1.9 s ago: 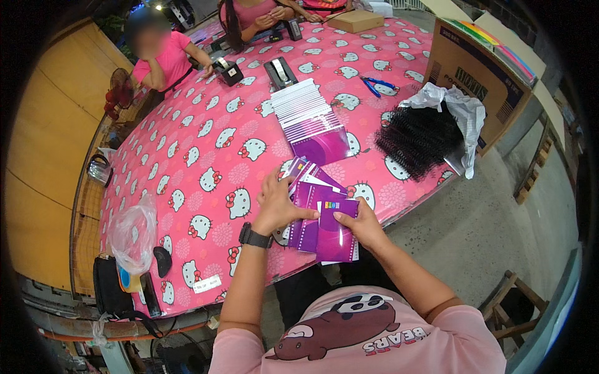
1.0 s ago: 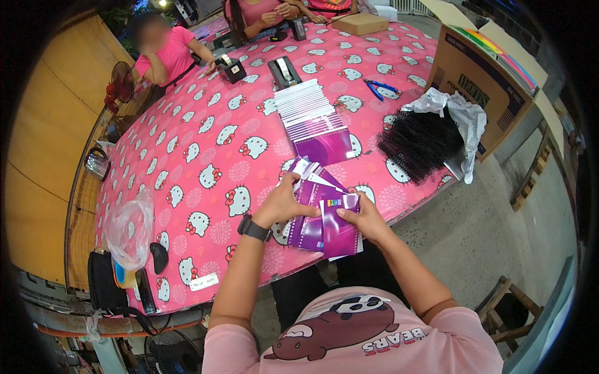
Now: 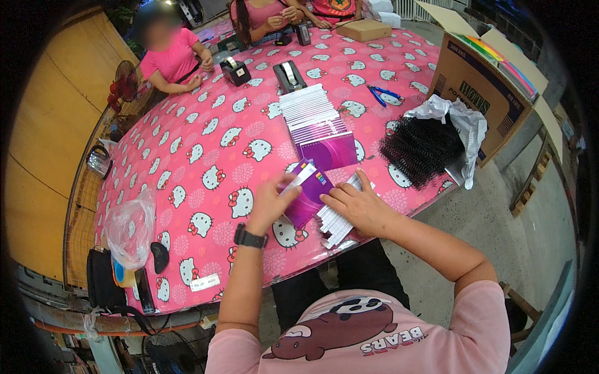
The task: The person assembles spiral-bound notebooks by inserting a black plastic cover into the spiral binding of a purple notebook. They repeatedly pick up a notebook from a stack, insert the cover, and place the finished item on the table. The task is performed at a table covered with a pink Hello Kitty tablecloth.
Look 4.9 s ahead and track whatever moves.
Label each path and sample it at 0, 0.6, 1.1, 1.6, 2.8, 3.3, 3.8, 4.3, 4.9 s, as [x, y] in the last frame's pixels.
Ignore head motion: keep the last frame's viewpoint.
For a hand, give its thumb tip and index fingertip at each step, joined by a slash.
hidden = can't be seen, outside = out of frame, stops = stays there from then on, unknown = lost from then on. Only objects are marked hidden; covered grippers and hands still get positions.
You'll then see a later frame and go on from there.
long stack of unbound purple notebooks: [316, 126] [316, 126] [316, 126] [316, 126] [323, 140] [322, 145] [315, 144] [317, 130] [316, 134]
thick bunch of purple notebooks: [343, 213] [322, 170] [323, 168] [323, 168] hidden hidden hidden hidden hidden
thin bunch of purple notebooks: [306, 194] [251, 183] [326, 202] [338, 187] [336, 192] [336, 193] [333, 186] [334, 164] [331, 166]
left hand: [308, 196]/[296, 175] [249, 182]/[242, 171] [322, 209]/[317, 192] [339, 216]/[297, 184] [337, 211]/[293, 179] [336, 211]/[288, 181] [328, 203]/[287, 171] [330, 172]/[289, 152] [309, 164]/[278, 155]
right hand: [348, 211]/[326, 194] [338, 187]/[316, 152] [337, 210]/[337, 192] [343, 187]/[369, 155] [540, 56]/[539, 57] [516, 83]/[518, 87] [346, 208]/[345, 177] [354, 160]/[368, 137] [369, 195]/[356, 195]

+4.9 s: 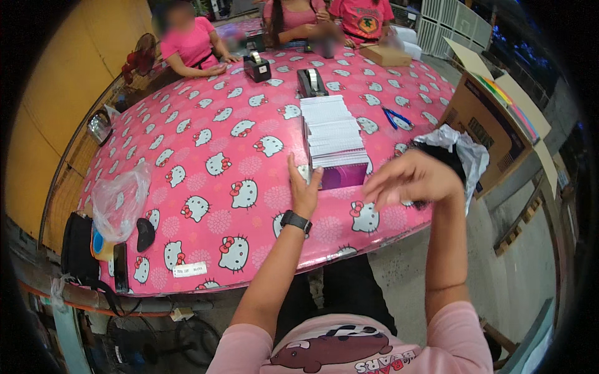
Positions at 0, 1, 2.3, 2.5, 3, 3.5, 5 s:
purple notebook: hidden [335, 179] [323, 189] [321, 198] [319, 197] [322, 199] [314, 201]
black spiral coil: hidden hidden hidden [401, 186] [396, 181] [393, 175] [362, 205]
left hand: [321, 168]/[290, 154] [336, 189]/[308, 156] [323, 190]/[335, 179] [326, 201]/[338, 192] [324, 198]/[335, 189] [328, 199]/[343, 189] [335, 204]/[336, 198]
right hand: [387, 199]/[374, 197] [349, 177]/[348, 153] [396, 188]/[399, 181] [396, 189]/[403, 180] [395, 183]/[402, 181] [392, 177]/[389, 175] [356, 208]/[357, 201]

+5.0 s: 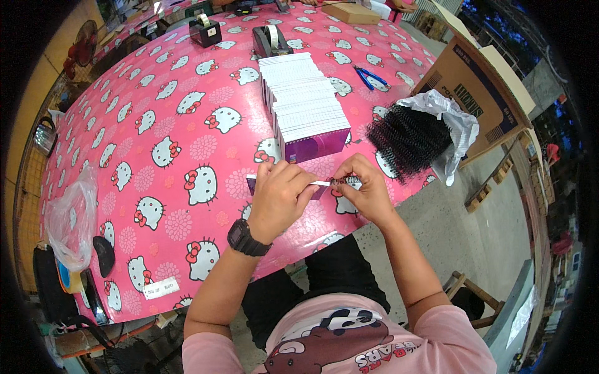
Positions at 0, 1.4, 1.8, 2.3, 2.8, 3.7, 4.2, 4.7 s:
purple notebook: [287, 187] hidden [298, 176] [293, 192] [294, 198] [302, 202] [304, 197] [311, 199]
black curved pad: [104, 255] [104, 255] [93, 267] [384, 154] [357, 185] [350, 200] [338, 190] [334, 193]
black spiral coil: [344, 184] hidden hidden [345, 196] [345, 211] [350, 219] [352, 219] [350, 225]
left hand: [314, 188]/[314, 181] [339, 193]/[338, 168] [340, 201]/[339, 183] [335, 200]/[328, 189] [325, 205]/[323, 193] [313, 213]/[309, 201] [312, 206]/[309, 165] [304, 198]/[293, 173]
right hand: [337, 188]/[338, 180] [138, 243]/[127, 242] [104, 257]/[95, 251] [400, 159]/[398, 149] [351, 205]/[361, 172] [356, 207]/[339, 196] [339, 197]/[331, 187] [343, 186]/[332, 180]

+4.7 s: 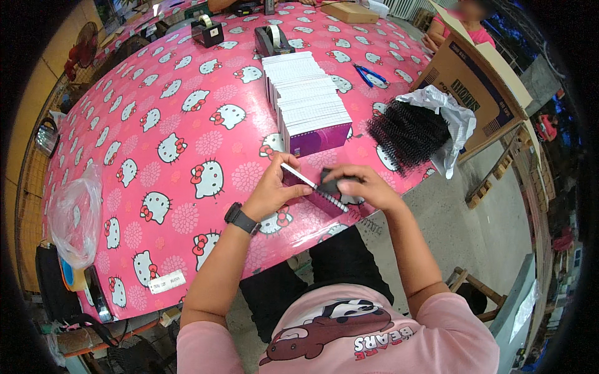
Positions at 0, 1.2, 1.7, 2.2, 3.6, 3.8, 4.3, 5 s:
purple notebook: [314, 191] [319, 193] [330, 204] [323, 219] [320, 233] [329, 249] [292, 260] [182, 216]
black curved pad: [337, 183] [321, 169] [358, 167] stops
black spiral coil: [354, 215] [322, 189] [339, 186] hidden [323, 221] [313, 226] [288, 239] [167, 222]
left hand: [307, 190]/[296, 166] [312, 188]/[299, 174] [311, 191]/[305, 180] [297, 209]/[294, 200] [295, 232]/[291, 223] [295, 238]/[290, 232] [257, 243]/[244, 227] [214, 217]/[197, 203]
right hand: [346, 176]/[335, 172] [325, 170]/[320, 162] [328, 196]/[330, 174] [316, 205]/[312, 193] [306, 235]/[307, 214] [300, 240]/[303, 223] [282, 248]/[280, 222] [324, 127]/[323, 117]

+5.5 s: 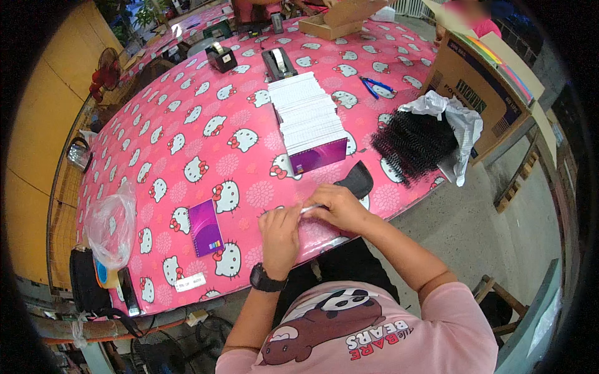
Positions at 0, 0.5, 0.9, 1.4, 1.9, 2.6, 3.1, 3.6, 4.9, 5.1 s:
purple notebook: [301, 214] [294, 215] [295, 216] [294, 217] [296, 216] [298, 222] [297, 232] [297, 229] [306, 233] [304, 232]
black curved pad: [356, 181] [356, 181] [356, 181] [356, 181] [356, 181] [356, 181] [351, 185] [349, 185] [328, 228] [330, 221]
black spiral coil: hidden [378, 156] [379, 152] [364, 159] [343, 203] [345, 218] [344, 235] [343, 235] [340, 238] [338, 237]
left hand: [300, 219]/[302, 202] [289, 219]/[293, 204] [301, 216]/[301, 206] [312, 215]/[308, 207] [313, 213]/[312, 207] [331, 224]/[326, 213] [328, 231]/[324, 220] [330, 235]/[326, 224] [312, 237]/[303, 222] [312, 239]/[303, 220]
right hand: [310, 214]/[309, 204] [378, 161]/[384, 154] [382, 152]/[386, 147] [364, 165]/[358, 157] [335, 209]/[330, 199] [334, 216]/[326, 196] [350, 206]/[359, 176] [344, 205]/[353, 175] [333, 228]/[323, 220] [335, 230]/[323, 221]

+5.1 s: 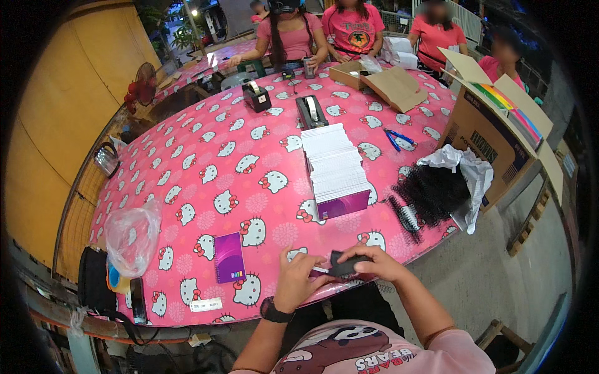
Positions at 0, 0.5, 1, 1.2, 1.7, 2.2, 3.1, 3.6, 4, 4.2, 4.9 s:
purple notebook: [323, 272] [319, 270] [322, 274] [325, 277] [325, 275] [322, 276] [319, 280] [319, 288] [315, 281] [305, 280] [200, 235]
black curved pad: [348, 264] [341, 257] [332, 258] [325, 258] [314, 262] [338, 245] [342, 240] [342, 240] [342, 240] [342, 240] [339, 244]
black spiral coil: [354, 279] [340, 273] [336, 273] [336, 275] [331, 271] [326, 268] [319, 268] [312, 268] [308, 267] [305, 267] [186, 226]
left hand: [330, 279]/[324, 261] [309, 270]/[295, 249] [304, 271]/[302, 260] [300, 270]/[299, 257] [296, 270]/[294, 256] [295, 265]/[296, 256] [306, 270]/[304, 264] [304, 272]/[301, 267] [302, 270]/[297, 263] [279, 263]/[279, 261] [176, 252]/[176, 251]
right hand: [352, 271]/[341, 263] [341, 265]/[334, 255] [334, 267]/[326, 257] [329, 265]/[321, 257] [316, 265]/[311, 255] [345, 256]/[345, 233] [309, 270]/[312, 259] [305, 272]/[310, 263] [304, 271]/[304, 264] [314, 267]/[314, 243] [350, 251]/[358, 228]

